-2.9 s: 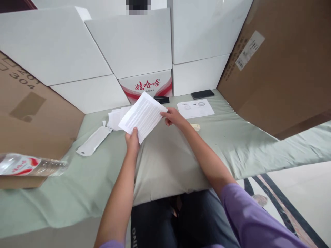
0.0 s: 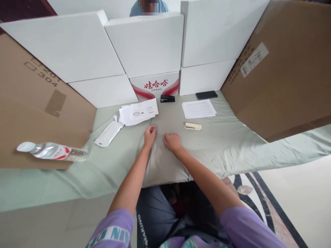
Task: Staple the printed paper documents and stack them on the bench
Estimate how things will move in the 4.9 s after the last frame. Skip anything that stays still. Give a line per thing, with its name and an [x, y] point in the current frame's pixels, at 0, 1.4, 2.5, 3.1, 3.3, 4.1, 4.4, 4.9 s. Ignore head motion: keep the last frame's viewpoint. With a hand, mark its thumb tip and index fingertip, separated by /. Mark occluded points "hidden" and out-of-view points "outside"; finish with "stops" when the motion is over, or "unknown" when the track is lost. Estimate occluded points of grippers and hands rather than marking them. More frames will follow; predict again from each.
white document with round stamps: [142, 111] [141, 110] [159, 123] [162, 121] [162, 121] [163, 124] stops
left hand: [157, 127]/[157, 129] [147, 113]/[148, 116] [169, 132]/[168, 134] [145, 121]/[145, 127] [143, 121]/[143, 128] [150, 126]/[149, 123] [148, 128]/[148, 124] [155, 127]/[153, 124]
right hand: [165, 137]/[166, 138] [165, 136]/[166, 137] [170, 123]/[168, 124] [179, 121]/[176, 121] [181, 120]/[178, 121] [179, 125]/[179, 127] [180, 125]/[181, 127] [179, 125]/[177, 124]

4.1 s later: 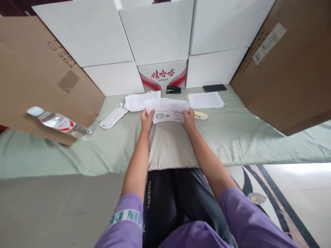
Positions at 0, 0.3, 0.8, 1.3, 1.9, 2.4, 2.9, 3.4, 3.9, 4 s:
white document with round stamps: [168, 111] [168, 111] [169, 111] [168, 112] [167, 110] [172, 121] [175, 123] stops
left hand: [154, 110]/[153, 109] [151, 110]/[152, 109] [159, 111]/[157, 110] [155, 110]/[154, 108] [157, 112]/[157, 112] [163, 121]/[163, 120] stops
right hand: [184, 111]/[183, 113] [185, 112]/[186, 114] [183, 110]/[181, 109] [185, 110]/[184, 112] [190, 107]/[189, 105] [206, 105]/[205, 103] [207, 104]/[205, 105] [195, 106]/[195, 111] stops

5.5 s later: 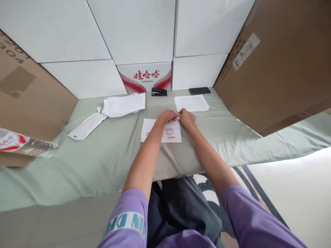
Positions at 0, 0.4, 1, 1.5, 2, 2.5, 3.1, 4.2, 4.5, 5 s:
white document with round stamps: [163, 131] [163, 131] [162, 131] [162, 136] [161, 115] [169, 103] [170, 96] [191, 102] stops
right hand: [181, 115]/[181, 114] [182, 115]/[181, 113] [185, 111]/[183, 111] [184, 108]/[181, 110] [178, 110]/[178, 117] [180, 105]/[180, 111] [182, 104]/[183, 108] [187, 99]/[187, 106] [156, 113]/[157, 118] [163, 110]/[163, 115]

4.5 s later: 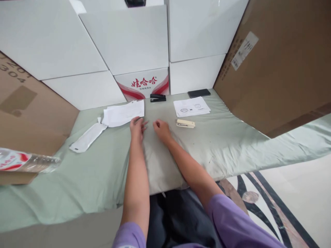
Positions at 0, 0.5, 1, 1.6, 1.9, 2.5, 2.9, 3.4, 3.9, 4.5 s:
white printed form with blank back: [126, 112] [127, 114] [134, 115] [154, 113] [153, 115] [146, 110] [152, 125] [153, 131] [155, 126] [158, 136]
left hand: [144, 118]/[140, 117] [139, 117]/[138, 119] [144, 121]/[131, 119] [150, 118]/[140, 117] [148, 116]/[147, 118] [131, 112]/[131, 110] [140, 130]/[138, 125] [143, 133]/[142, 128] [146, 130]/[145, 126] [149, 135]/[149, 133]
right hand: [155, 121]/[156, 126] [162, 117]/[162, 122] [161, 117]/[161, 122] [162, 118]/[164, 120] [162, 116]/[164, 119] [164, 112]/[163, 115] [168, 123]/[166, 124] [171, 124]/[169, 125] [173, 124]/[171, 125] [183, 120]/[182, 121]

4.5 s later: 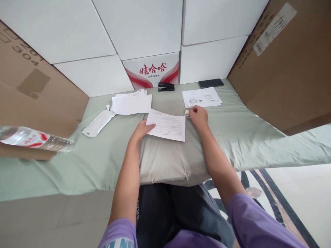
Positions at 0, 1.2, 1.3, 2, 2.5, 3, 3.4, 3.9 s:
right hand: [192, 111]/[191, 112] [192, 111]/[190, 114] [192, 111]/[190, 114] [191, 110]/[189, 113] [190, 110]/[190, 106] [193, 108]/[193, 105] [190, 109]/[189, 108] [187, 108]/[185, 109]

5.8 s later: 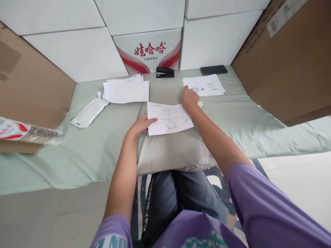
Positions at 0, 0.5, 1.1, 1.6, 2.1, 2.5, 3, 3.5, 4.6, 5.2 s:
white printed form with blank back: [169, 118] [169, 118] [169, 117] [158, 112] [140, 97] [136, 91] [141, 81] [210, 77] [206, 83] [206, 83]
blank white paper sheets: [127, 92] [127, 92] [127, 92] [127, 92] [127, 92] [127, 92] [127, 92] [127, 92] [127, 92] [153, 92]
left hand: [157, 120]/[158, 122] [156, 117]/[157, 118] [155, 116]/[157, 117] [142, 112]/[143, 111] [125, 104]/[126, 101] [122, 105]/[123, 101] unknown

